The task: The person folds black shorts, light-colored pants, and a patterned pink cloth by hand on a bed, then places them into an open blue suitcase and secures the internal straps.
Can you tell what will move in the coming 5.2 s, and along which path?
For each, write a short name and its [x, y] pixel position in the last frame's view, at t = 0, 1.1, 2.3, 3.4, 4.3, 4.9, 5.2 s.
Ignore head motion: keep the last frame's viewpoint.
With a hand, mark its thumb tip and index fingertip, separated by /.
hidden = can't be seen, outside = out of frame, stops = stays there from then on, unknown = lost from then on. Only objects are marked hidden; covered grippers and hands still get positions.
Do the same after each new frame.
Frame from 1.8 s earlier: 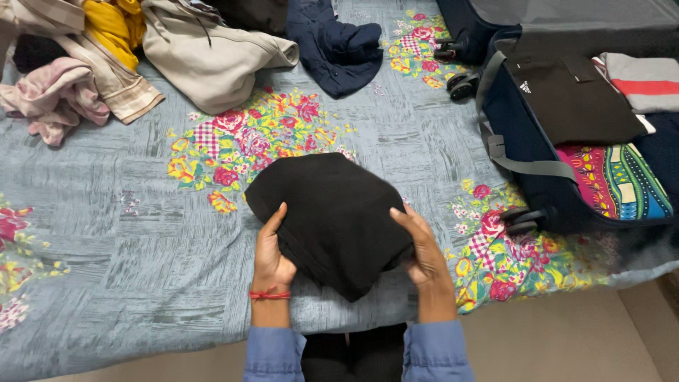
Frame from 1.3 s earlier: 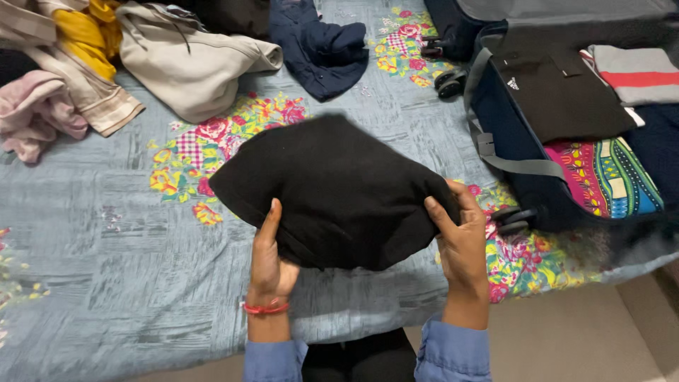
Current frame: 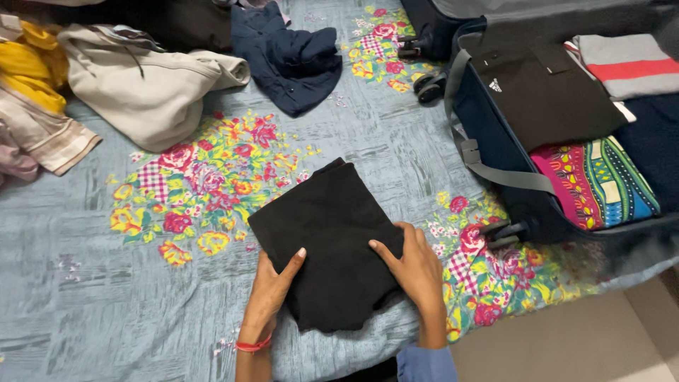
black shorts: [331, 246] [340, 266] [409, 248] [652, 126] [667, 122] [669, 118] [674, 127]
left hand: [303, 252]/[284, 233] [305, 257]/[310, 243] [336, 269]/[354, 253] [639, 154]/[607, 142] [641, 176]/[657, 134] [617, 173]/[622, 134] [617, 174]/[620, 136]
right hand: [373, 244]/[398, 226] [390, 251]/[396, 245] [450, 253]/[429, 232] outside outside [668, 134]/outside [630, 143]/[667, 137]

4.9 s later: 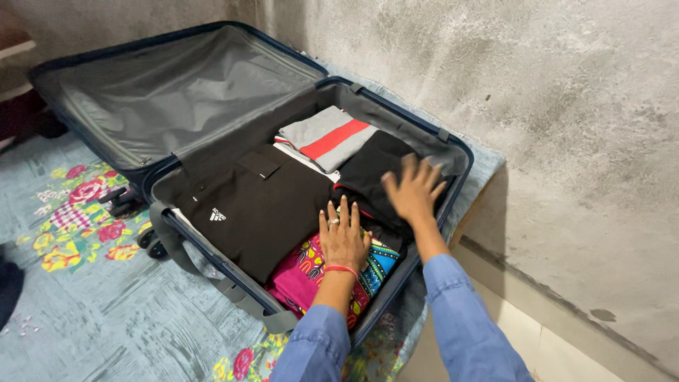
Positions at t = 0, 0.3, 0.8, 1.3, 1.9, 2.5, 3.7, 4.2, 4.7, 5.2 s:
black shorts: [377, 172] [387, 172] [381, 170] [375, 186] stops
left hand: [370, 232]/[354, 201] [371, 233]/[354, 202] [351, 243]/[347, 205] [205, 369]/[171, 329] outside outside outside outside outside outside
right hand: [387, 178]/[413, 159] [369, 197]/[391, 177] [365, 197]/[383, 176] [353, 214]/[355, 195] outside outside outside outside outside outside

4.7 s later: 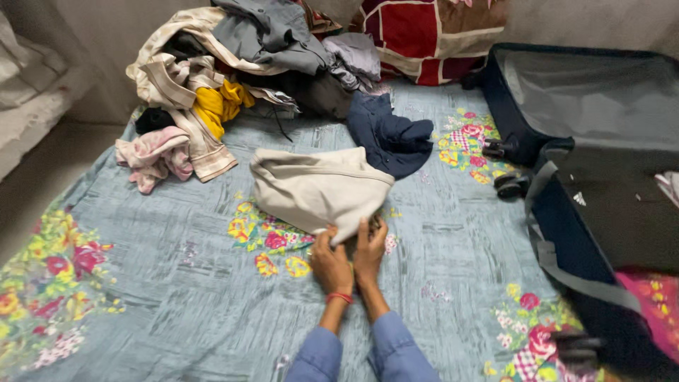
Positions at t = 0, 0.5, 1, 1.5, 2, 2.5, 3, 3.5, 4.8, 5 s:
light beige pants: [320, 191] [356, 229] [373, 272] [411, 307] [423, 310] [423, 299] [357, 291] [359, 301] [346, 271] [346, 271]
left hand: [338, 245]/[333, 232] [375, 306]/[373, 290] [337, 293]/[316, 297] [363, 286]/[316, 260] [386, 320]/[357, 296] [351, 301]/[340, 289] [286, 292]/[281, 287] [287, 298]/[287, 281] [403, 313]/[409, 330] [425, 314]/[435, 326]
right hand: [365, 220]/[374, 214] [395, 272]/[391, 268] [438, 318]/[438, 306] [490, 352]/[492, 357] [501, 310]/[485, 303] [523, 323]/[513, 305] [535, 336]/[535, 309] [529, 340]/[517, 334] [503, 318]/[490, 317] [499, 314]/[487, 310]

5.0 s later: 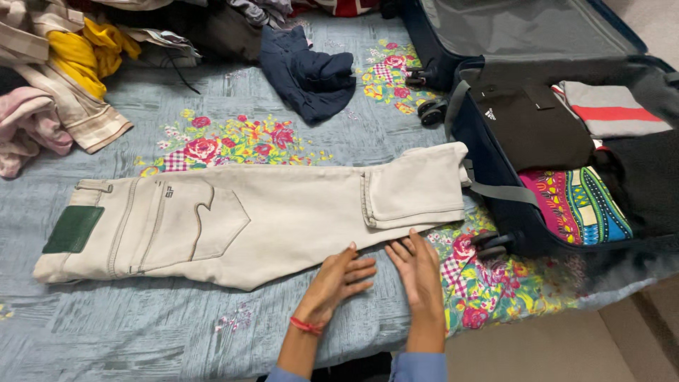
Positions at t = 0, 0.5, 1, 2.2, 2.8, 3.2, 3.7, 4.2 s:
light beige pants: [267, 221] [273, 223] [255, 223] [238, 234] [248, 235] [257, 232] [245, 239] [249, 230]
left hand: [348, 247]/[361, 257] [323, 238]/[329, 234] [263, 237]/[251, 225] [234, 262]/[233, 246] [300, 256]/[305, 238] [251, 259]/[265, 234] [265, 243]/[279, 228] [246, 241]/[255, 219]
right hand: [414, 233]/[406, 233] [389, 237]/[391, 237] [411, 233]/[398, 225] [419, 243]/[419, 230] [430, 245]/[421, 228] [440, 250]/[433, 236] [444, 279]/[456, 262] [453, 254]/[442, 249]

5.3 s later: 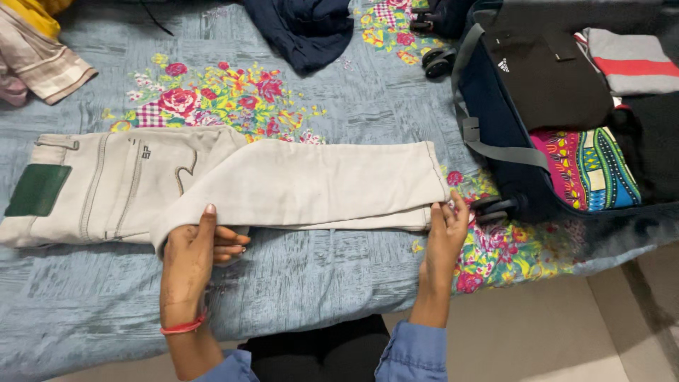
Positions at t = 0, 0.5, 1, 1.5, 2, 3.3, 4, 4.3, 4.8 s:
light beige pants: [236, 186] [232, 185] [234, 188] [232, 189] [235, 186] [231, 189] [254, 208] [248, 206] [247, 208]
left hand: [206, 207]/[232, 238] [199, 206]/[213, 220] [310, 214]/[305, 222] [293, 215]/[306, 224] [266, 201]/[276, 203] [272, 203]/[265, 191] [337, 292]/[325, 202] [337, 265]/[345, 209] [371, 283]/[368, 206]
right hand: [436, 205]/[452, 191] [435, 204]/[453, 194] [433, 204]/[436, 195] [442, 206]/[440, 199] [445, 203]/[441, 202] [435, 205]/[436, 197] [555, 241]/[547, 206] [507, 221]/[507, 207] [484, 215]/[495, 197]

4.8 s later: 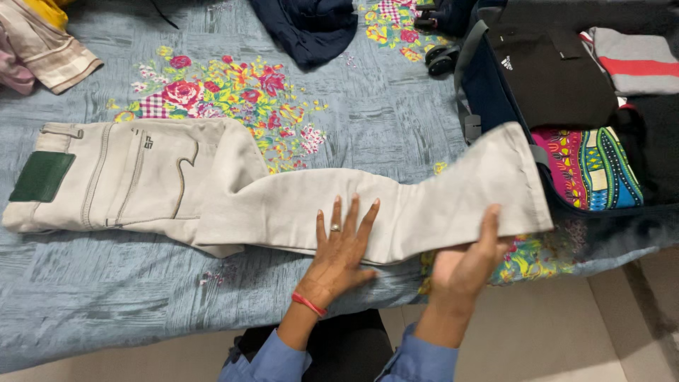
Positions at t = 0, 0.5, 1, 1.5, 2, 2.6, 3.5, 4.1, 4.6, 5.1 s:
light beige pants: [255, 199] [235, 191] [233, 189] [270, 199] [253, 191] [232, 193] [203, 194] [198, 195] [206, 195] [282, 207]
left hand: [375, 278]/[373, 200] [326, 206]/[331, 199] [358, 237]/[356, 213] [384, 244]/[380, 221] [301, 211]/[279, 193] [212, 199]/[189, 181] [98, 187]/[71, 163] [59, 185]/[43, 172] [68, 191]/[32, 177] [145, 201]/[137, 183]
right hand: [491, 211]/[503, 194] [357, 261]/[390, 183] [400, 204]/[393, 193] [460, 221]/[468, 210] [417, 235]/[428, 198] [375, 248]/[390, 192] [348, 232]/[373, 191] [342, 214]/[350, 209] [346, 207]/[336, 200] [422, 216]/[418, 199]

